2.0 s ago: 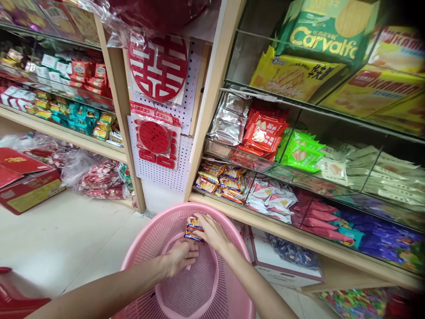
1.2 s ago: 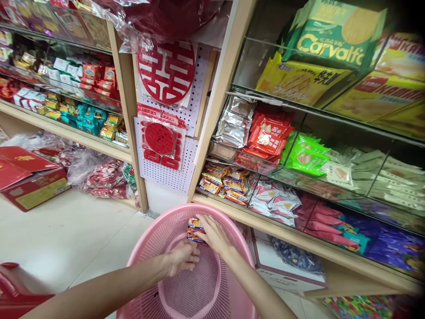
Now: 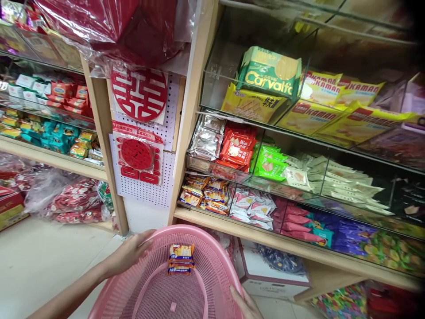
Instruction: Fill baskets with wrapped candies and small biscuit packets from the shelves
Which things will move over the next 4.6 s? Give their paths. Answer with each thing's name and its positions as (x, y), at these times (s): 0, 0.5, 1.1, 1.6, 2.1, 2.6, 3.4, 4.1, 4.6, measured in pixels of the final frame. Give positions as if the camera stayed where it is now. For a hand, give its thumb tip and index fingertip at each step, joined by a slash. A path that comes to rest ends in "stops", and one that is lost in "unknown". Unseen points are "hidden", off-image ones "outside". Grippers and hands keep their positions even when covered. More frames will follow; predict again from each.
small bunch of orange-blue biscuit packets: hidden hidden hidden hidden (212, 193) (211, 192) (212, 192) (192, 231) (180, 242)
left hand: (156, 240)/(159, 232) (155, 241)/(158, 227) (149, 243)/(151, 228) (148, 247)/(152, 230) (142, 247)/(147, 228) (142, 249)/(146, 229) (141, 257)/(146, 235) (142, 261)/(148, 241) (143, 264)/(150, 243)
right hand: (234, 285)/(230, 281) (229, 221)/(222, 210) (219, 180)/(211, 176) (220, 186)/(213, 179) (216, 200)/(212, 189) (215, 200)/(208, 187) (215, 199)/(211, 186) (194, 242)/(188, 224) (183, 252)/(180, 237)

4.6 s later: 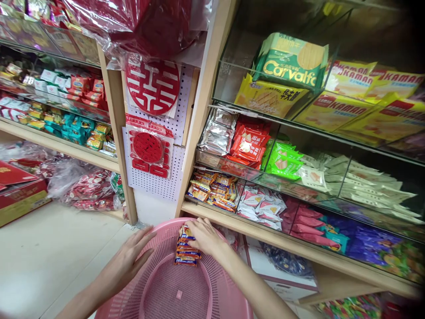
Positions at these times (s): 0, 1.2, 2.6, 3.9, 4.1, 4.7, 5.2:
orange-blue biscuit packet with gold back: hidden hidden (190, 251) (186, 242) (183, 241) (198, 251) (207, 261)
orange-blue biscuit packet: hidden hidden (199, 240) (226, 238) (217, 245) (205, 253) (209, 267)
left hand: (152, 251)/(158, 233) (149, 253)/(155, 233) (187, 236)/(203, 232) (188, 248)/(197, 236) (189, 251)/(191, 225) (190, 270)/(202, 237) (178, 283)/(198, 238)
right hand: (190, 244)/(187, 230) (217, 203)/(218, 190) (198, 271)/(190, 249) (235, 235)/(219, 235) (226, 241)/(210, 241) (211, 248)/(199, 241) (213, 249)/(199, 252)

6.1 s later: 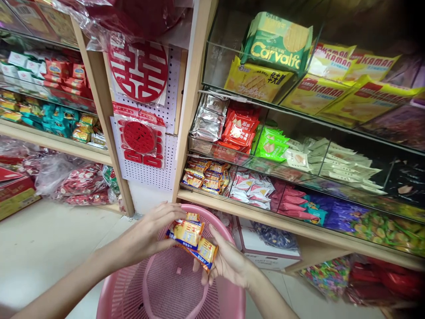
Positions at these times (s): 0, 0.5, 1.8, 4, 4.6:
orange-blue biscuit packet with gold back: (186, 233) (189, 281) (189, 250) hidden (184, 241)
orange-blue biscuit packet: (205, 253) (191, 286) (190, 253) hidden (184, 242)
left hand: (179, 239)/(191, 220) (176, 290)/(189, 272) (182, 263)/(178, 246) (201, 239)/(207, 237) (200, 184)/(199, 184)
right hand: (211, 225)/(191, 253) (199, 245)/(181, 281) (188, 268)/(191, 256) (216, 170)/(216, 166) (215, 170)/(216, 167)

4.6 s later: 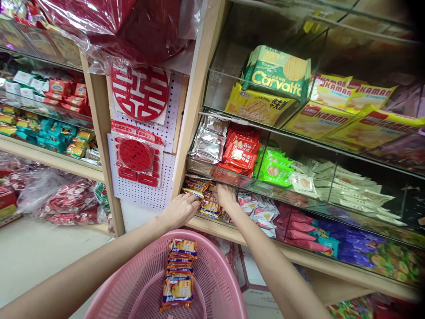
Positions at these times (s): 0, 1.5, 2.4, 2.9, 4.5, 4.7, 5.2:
handful of orange-blue biscuit packets: hidden (214, 195) (210, 279) (206, 300) outside outside outside
handful of orange-blue biscuit packets: hidden hidden (196, 200) (195, 201) (160, 312) (163, 307) outside
left hand: (198, 209)/(197, 208) (196, 202)/(199, 199) (197, 190)/(205, 182) (200, 197)/(203, 185) (173, 298)/(183, 287) (176, 292)/(183, 287) outside/(188, 310)
right hand: (215, 191)/(216, 187) (216, 192)/(219, 187) (215, 273)/(214, 275) (214, 291)/(211, 290) outside outside outside

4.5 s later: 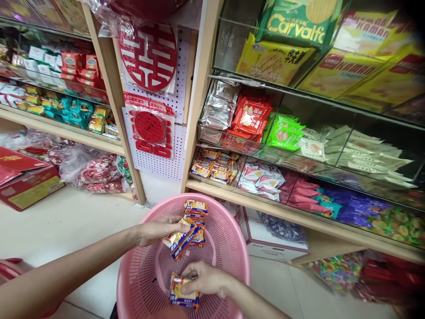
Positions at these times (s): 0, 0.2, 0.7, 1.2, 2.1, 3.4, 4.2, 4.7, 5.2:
handful of orange-blue biscuit packets: (181, 237) (183, 238) (191, 248) (194, 241) (199, 220) (195, 219) (196, 220) (197, 224) (197, 224)
left hand: (190, 228)/(197, 226) (192, 227)/(197, 227) (200, 246)/(202, 240) (202, 245)/(199, 233) (195, 237)/(195, 225) (192, 210)/(203, 224) (190, 211)/(200, 223) (198, 274)/(201, 263) (197, 262)/(204, 247)
right hand: (182, 292)/(180, 280) (183, 292)/(183, 279) (191, 274)/(192, 264) (188, 260)/(188, 254) (189, 251)/(187, 241) (211, 218)/(197, 224) (209, 218)/(195, 223) (211, 219)/(198, 225) (214, 226)/(205, 229)

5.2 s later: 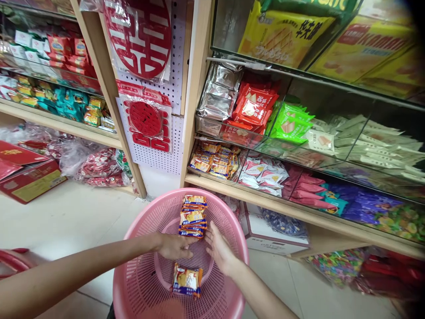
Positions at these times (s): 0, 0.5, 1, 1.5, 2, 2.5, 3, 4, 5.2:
handful of orange-blue biscuit packets: (187, 281) (191, 283) (194, 288) (196, 250) (197, 214) (197, 214) (193, 216) stops
single orange-blue biscuit packet: hidden hidden hidden hidden hidden (195, 208) (186, 190) (179, 194) (172, 232)
left hand: (194, 258)/(202, 243) (186, 306)/(200, 262) (191, 279)/(196, 273) unknown
right hand: (212, 222)/(203, 224) (205, 259)/(208, 234) (207, 259)/(209, 235) (211, 250)/(216, 229) (209, 251)/(212, 231) (207, 253)/(210, 234) (208, 254)/(210, 234) (206, 255)/(207, 237) (203, 258)/(204, 242)

